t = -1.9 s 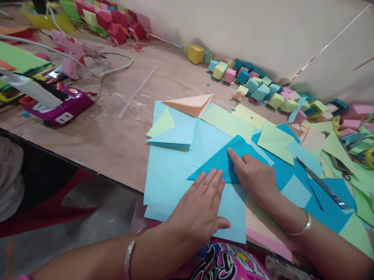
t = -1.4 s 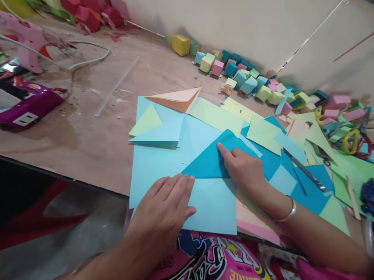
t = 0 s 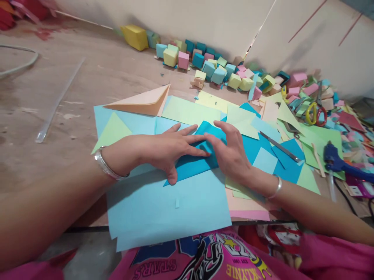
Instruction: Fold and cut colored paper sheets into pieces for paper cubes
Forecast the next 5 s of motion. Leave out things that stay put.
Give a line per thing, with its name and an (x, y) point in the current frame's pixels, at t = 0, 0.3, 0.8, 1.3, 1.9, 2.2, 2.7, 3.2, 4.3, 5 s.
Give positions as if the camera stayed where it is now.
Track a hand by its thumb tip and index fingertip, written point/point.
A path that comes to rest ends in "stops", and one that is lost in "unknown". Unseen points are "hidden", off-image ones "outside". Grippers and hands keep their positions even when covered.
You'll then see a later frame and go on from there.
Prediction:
teal paper sheet: (198, 154) (207, 147) (208, 149) (209, 147) (209, 147) (210, 147) (206, 147) (204, 142) (190, 149) (194, 128)
left hand: (173, 184)/(207, 157) (171, 181)/(202, 159) (172, 180)/(206, 155) (171, 179)/(205, 153) (170, 180)/(207, 149) (171, 179)/(206, 149) (188, 141)/(207, 141) (189, 142)/(203, 142) (174, 145)/(185, 143) (181, 138)/(177, 116)
right hand: (215, 146)/(204, 133) (192, 218)/(189, 178) (230, 174)/(222, 162) (222, 173)/(224, 157) (219, 203)/(217, 166) (234, 185)/(232, 162) (236, 163)/(231, 169) (237, 147)/(237, 158) (225, 149)/(225, 154) (223, 145)/(230, 151)

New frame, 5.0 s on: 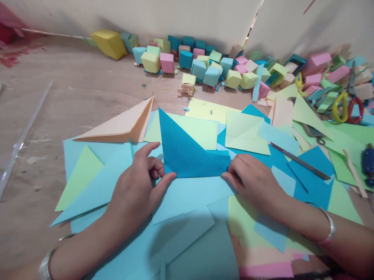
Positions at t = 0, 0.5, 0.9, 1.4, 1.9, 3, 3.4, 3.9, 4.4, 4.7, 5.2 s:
teal paper sheet: (186, 154) (190, 155) (191, 156) (192, 159) (190, 158) (198, 146) (189, 149) (177, 150) (175, 152) (178, 154) (178, 159)
metal utility knife: (300, 161) (300, 161) (300, 161) (300, 161) (300, 161) (300, 161) (293, 155) (285, 148) (254, 163) (246, 167) (240, 163)
left hand: (169, 172)/(160, 146) (182, 186)/(186, 179) (229, 226)/(217, 175) (185, 217)/(172, 176) (160, 182)/(158, 186) (215, 190)/(219, 162) (213, 179)/(218, 165) (205, 175)/(210, 152) (202, 172)/(202, 154) (204, 172)/(209, 156) (206, 173)/(209, 162)
right hand: (225, 171)/(234, 177) (229, 184)/(230, 192) (230, 179)/(233, 186) (231, 177)/(236, 186) (231, 178)/(234, 185) (227, 181)/(223, 177) (299, 156)/(286, 146) (306, 156)/(296, 154) (258, 165)/(243, 154) (256, 165)/(240, 158) (253, 161)/(238, 157)

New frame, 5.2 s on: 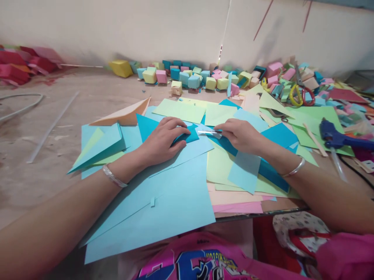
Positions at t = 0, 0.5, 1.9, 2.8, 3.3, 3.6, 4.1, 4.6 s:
teal paper sheet: (164, 130) (166, 135) (164, 136) (167, 136) (157, 134) stops
metal utility knife: (213, 133) (213, 129) (215, 160) (215, 141) (209, 133) (208, 140) (204, 141) (202, 141)
left hand: (186, 141)/(189, 136) (191, 147)/(196, 145) (183, 145)/(196, 137) (186, 148)/(193, 143) (184, 145)/(187, 138) (185, 145)/(186, 139) (184, 139)/(187, 139) (187, 143)/(192, 141)
right hand: (223, 131)/(214, 132) (216, 136)/(212, 135) (208, 154)/(204, 155) (220, 146)/(212, 136) (214, 134)/(207, 133) (214, 141)/(205, 139) (213, 140)/(203, 142) (206, 140)/(211, 143)

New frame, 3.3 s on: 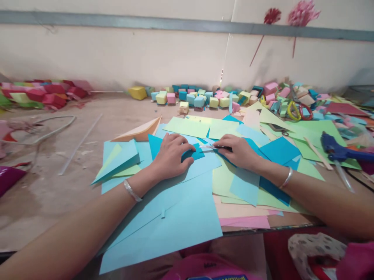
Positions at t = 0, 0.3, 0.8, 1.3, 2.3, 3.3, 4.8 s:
teal paper sheet: (169, 148) (170, 147) (170, 149) (170, 149) (169, 148) (188, 149) (187, 154)
metal utility knife: (215, 147) (215, 153) (211, 154) (209, 154) (205, 158) (216, 153) (197, 163)
left hand: (192, 158)/(195, 152) (193, 158)/(194, 152) (193, 152)/(195, 152) (195, 156)/(200, 154) (196, 157)/(199, 155) (194, 163)/(200, 155) (178, 172)/(188, 157)
right hand: (220, 148)/(213, 147) (220, 154)/(212, 152) (219, 153)/(210, 154) (212, 153)/(217, 156) (212, 160)/(207, 158) (217, 150)/(210, 153) (198, 163)/(204, 163)

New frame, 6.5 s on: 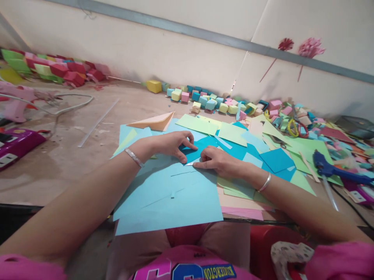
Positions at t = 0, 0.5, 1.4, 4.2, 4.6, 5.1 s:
teal paper sheet: (197, 148) (193, 145) (172, 114) (237, 140) (223, 163) (225, 157)
metal utility knife: (195, 163) (233, 134) (258, 152) stops
teal paper offcut strip: hidden (204, 150) (188, 154) hidden hidden hidden
left hand: (187, 164)/(197, 153) (192, 154)/(196, 141) (177, 115)/(179, 117) (201, 182)/(208, 168) (213, 148)/(208, 145) (196, 128)/(192, 137)
right hand: (201, 167)/(197, 167) (229, 139)/(218, 129) (203, 154)/(197, 147) (251, 128)/(252, 120) (232, 139)/(229, 128) (235, 138)/(232, 129)

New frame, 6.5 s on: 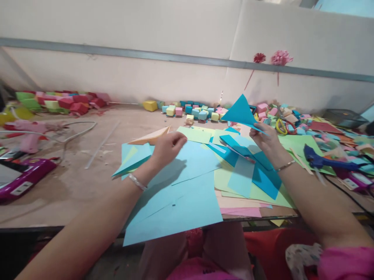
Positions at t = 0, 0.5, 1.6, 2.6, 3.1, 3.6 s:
teal paper sheet: (241, 114) (219, 175) (212, 162) (197, 145) (197, 147) (188, 149)
metal utility knife: (243, 156) (243, 156) (243, 156) (243, 156) (243, 156) (225, 150)
left hand: (185, 140)/(185, 142) (201, 151)/(207, 161) (197, 146)/(193, 142) (188, 147)/(185, 143) (188, 150)/(186, 142) (182, 141)/(179, 135)
right hand: (251, 124)/(259, 126) (222, 150)/(219, 142) (222, 148)/(218, 141) unknown

